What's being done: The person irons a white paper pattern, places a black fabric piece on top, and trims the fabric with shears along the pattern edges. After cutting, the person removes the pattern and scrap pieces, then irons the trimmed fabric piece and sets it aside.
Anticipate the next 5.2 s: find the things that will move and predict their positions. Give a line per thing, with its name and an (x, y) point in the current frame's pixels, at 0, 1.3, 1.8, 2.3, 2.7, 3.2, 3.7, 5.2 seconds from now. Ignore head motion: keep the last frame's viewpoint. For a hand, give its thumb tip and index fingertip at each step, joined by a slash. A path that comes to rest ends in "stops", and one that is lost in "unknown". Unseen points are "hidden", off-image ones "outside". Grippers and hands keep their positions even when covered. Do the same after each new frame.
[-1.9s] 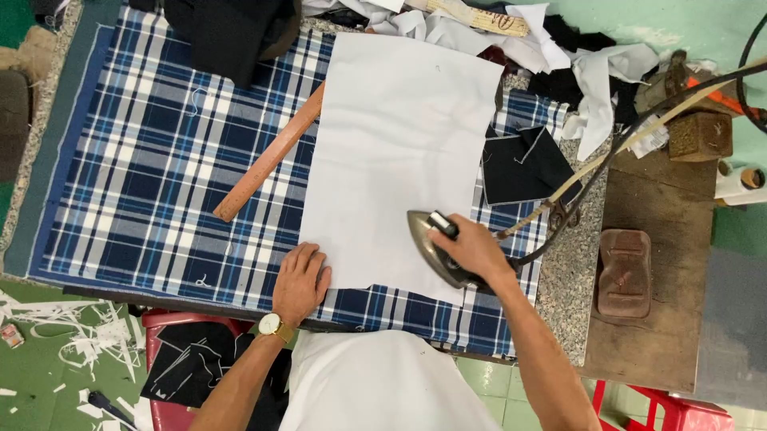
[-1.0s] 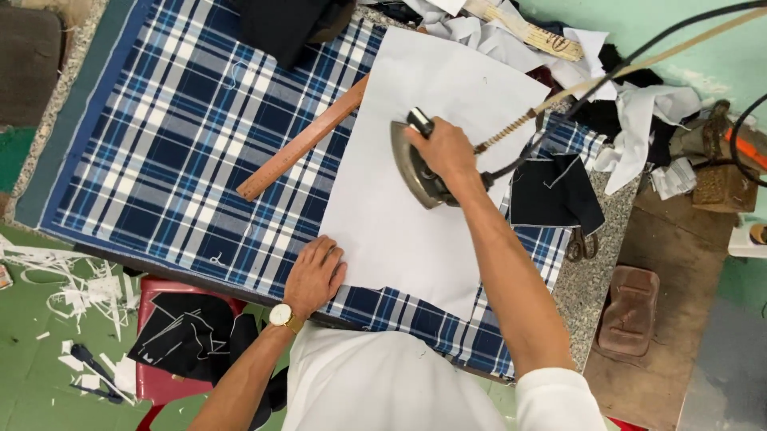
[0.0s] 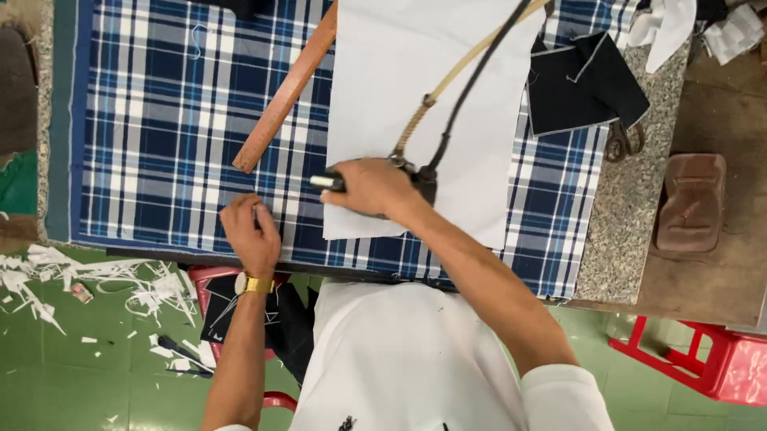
steam iron with black handle: (374, 192) (587, 253) (711, 215) (728, 207) stops
black notched fabric piece with white stitched edge: (584, 87) (584, 87) (584, 87) (591, 88) (629, 129) (509, 181) (450, 161) (424, 184)
left hand: (261, 204)/(262, 199) (361, 200)/(357, 193) (487, 179)/(479, 171) (544, 120)/(521, 127) (578, 168)/(566, 174) (444, 186)/(436, 190) (378, 186)/(370, 182) (343, 202)/(337, 203)
right hand: (320, 201)/(342, 195) (613, 225)/(620, 244) (761, 177)/(753, 214) outside (627, 184)/(572, 185) (561, 163)/(556, 166) (507, 193)/(504, 204) (491, 233)/(492, 236)

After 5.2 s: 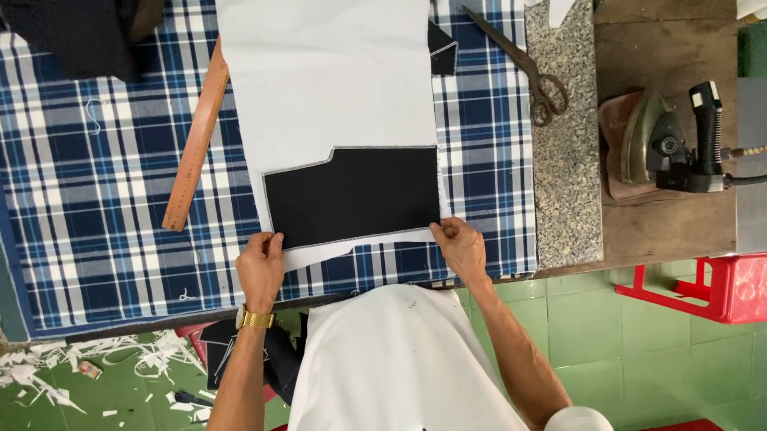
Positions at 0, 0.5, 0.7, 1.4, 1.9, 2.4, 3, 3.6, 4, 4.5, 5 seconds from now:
large dark tailor's shears: (525, 65) (525, 65) (525, 65) (525, 65) (525, 65) (525, 65) (521, 66) (540, 110) (497, 225) (454, 288) (458, 306)
left hand: (278, 236)/(274, 237) (277, 232)/(273, 235) (276, 232)/(273, 234) (260, 231)/(251, 231) (323, 201)/(306, 166) (326, 205)/(307, 169) (329, 205)/(308, 170) (326, 203)/(307, 170) (323, 203)/(304, 170) stops
right hand: (436, 226)/(440, 228) (435, 226)/(440, 227) (434, 224)/(440, 226) (447, 215)/(457, 213) (359, 205)/(362, 164) (370, 194)/(371, 156) (540, 121)/(539, 93) (549, 148)/(556, 122) (524, 262)/(495, 245) (479, 331)/(454, 310) (464, 352)/(450, 341)

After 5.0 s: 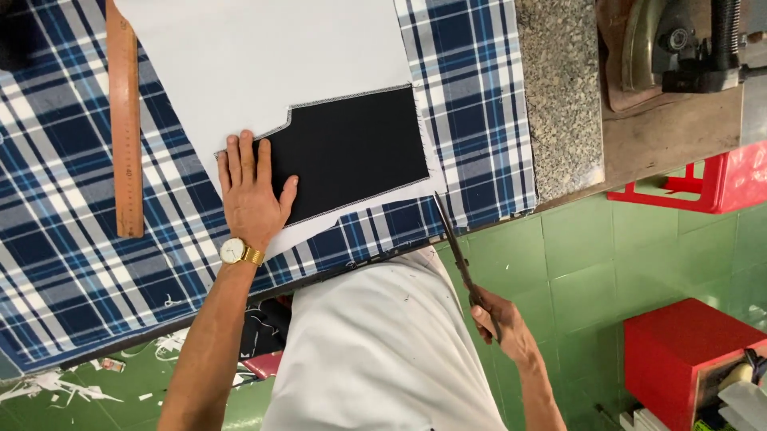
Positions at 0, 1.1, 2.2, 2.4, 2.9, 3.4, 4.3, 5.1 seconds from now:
large dark tailor's shears: (464, 266) (453, 249) (438, 216) (435, 213) (431, 199) (430, 192) (488, 189) (616, 259)
short thin white offcut strip: hidden hidden (437, 168) (437, 168) (437, 168) (437, 168) (449, 156) hidden
left hand: (295, 174)/(265, 139) (296, 176)/(266, 142) (295, 174)/(265, 141) (295, 174)/(264, 141) (294, 175)/(265, 142) (294, 175)/(264, 142) (297, 177)/(268, 144) (532, 265)/(547, 242)
right hand: (476, 311)/(459, 297) (448, 284)/(453, 267) (428, 244)/(430, 237) (426, 247)/(427, 242) (422, 223)/(422, 228) (417, 216)/(418, 223) (465, 207)/(456, 228) (573, 281)/(564, 264)

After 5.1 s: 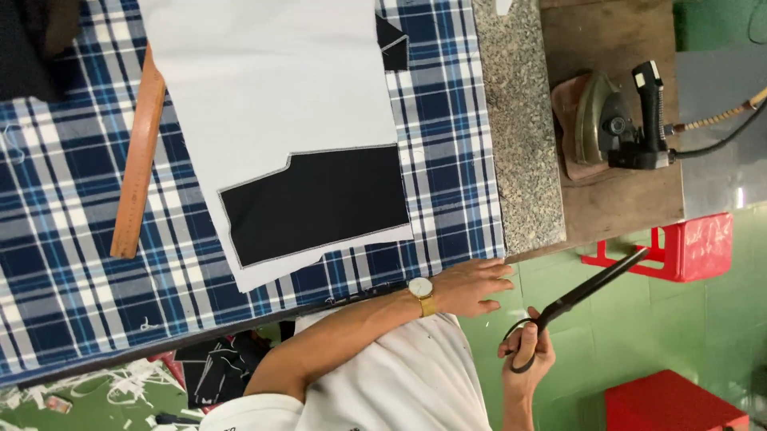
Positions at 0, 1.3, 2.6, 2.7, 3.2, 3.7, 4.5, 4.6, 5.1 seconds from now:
large dark tailor's shears: (568, 303) (496, 222) (477, 215) (472, 214) (465, 215) (460, 215) (438, 217) (435, 219) (415, 223)
left hand: (498, 308)/(512, 287) (336, 254)/(309, 247) (416, 249)/(418, 247) (416, 242)/(418, 241) (408, 233)/(413, 234) stops
right hand: (532, 324)/(526, 309) (528, 238)/(506, 226) (513, 228)/(495, 210) (508, 229)/(490, 210) (501, 229)/(481, 211) (494, 228)/(479, 212) (473, 227)/(462, 213) (468, 228)/(459, 217) (449, 233)/(444, 221)

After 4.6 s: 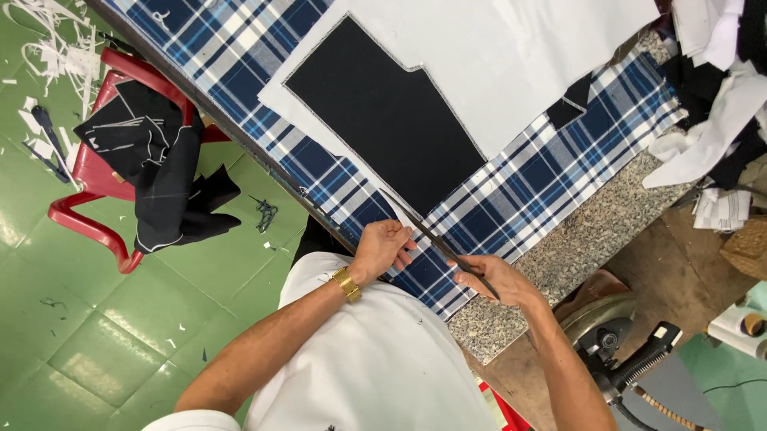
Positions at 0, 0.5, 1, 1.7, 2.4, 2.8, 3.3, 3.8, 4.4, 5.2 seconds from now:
large dark tailor's shears: (439, 243) (425, 227) (418, 219) (406, 208) (401, 201) (405, 207) (402, 200) (396, 193) (385, 186) (354, 160)
long white offcut strip: (397, 212) (395, 210) (390, 209) (388, 215) (388, 215) (388, 215) (388, 215) (388, 215) (377, 202) (340, 161)
left hand: (411, 229)/(411, 235) (410, 231)/(410, 237) (405, 237)/(406, 240) (347, 183)/(355, 189) (334, 155)/(341, 164) (325, 163)/(334, 171) (331, 156)/(339, 166) (333, 151)/(341, 159) stops
right hand: (454, 278)/(452, 264) (440, 263)/(441, 253) (430, 252)/(430, 251) (415, 235)/(421, 246) (412, 234)/(423, 246) (420, 235)/(429, 252) (417, 229)/(422, 242) (409, 228)/(415, 228) (398, 219)/(405, 226) (366, 191)/(375, 202)

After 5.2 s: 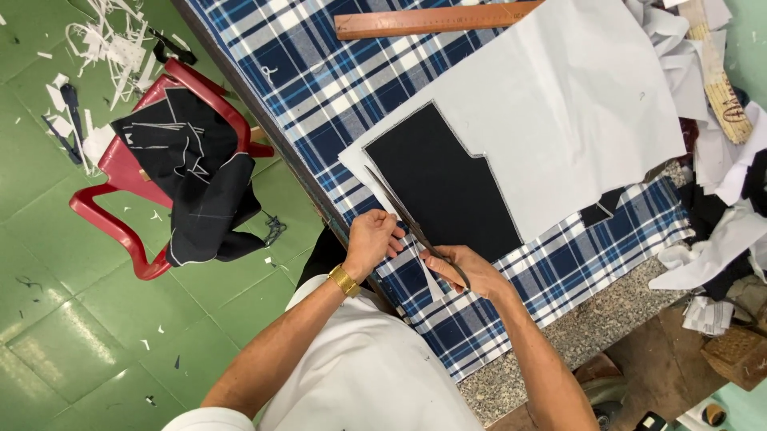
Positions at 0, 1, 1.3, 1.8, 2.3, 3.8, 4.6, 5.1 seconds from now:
large dark tailor's shears: (413, 227) (399, 209) (423, 224) (504, 305) (522, 314) (539, 290) (549, 287) (550, 288)
long white offcut strip: (393, 220) (382, 204) (354, 203) (401, 265) (372, 260) hidden hidden hidden
left hand: (394, 216)/(397, 221) (393, 217)/(396, 223) (355, 240)/(358, 236) (413, 302)/(415, 293) (366, 301)/(372, 294) (442, 256)/(443, 245) stops
right hand: (422, 260)/(423, 266) (403, 234)/(414, 251) (430, 258)/(427, 250) (503, 340)/(488, 325) (508, 344)/(499, 330) (550, 330)/(544, 311) (564, 326)/(558, 308) (562, 325)/(557, 306)

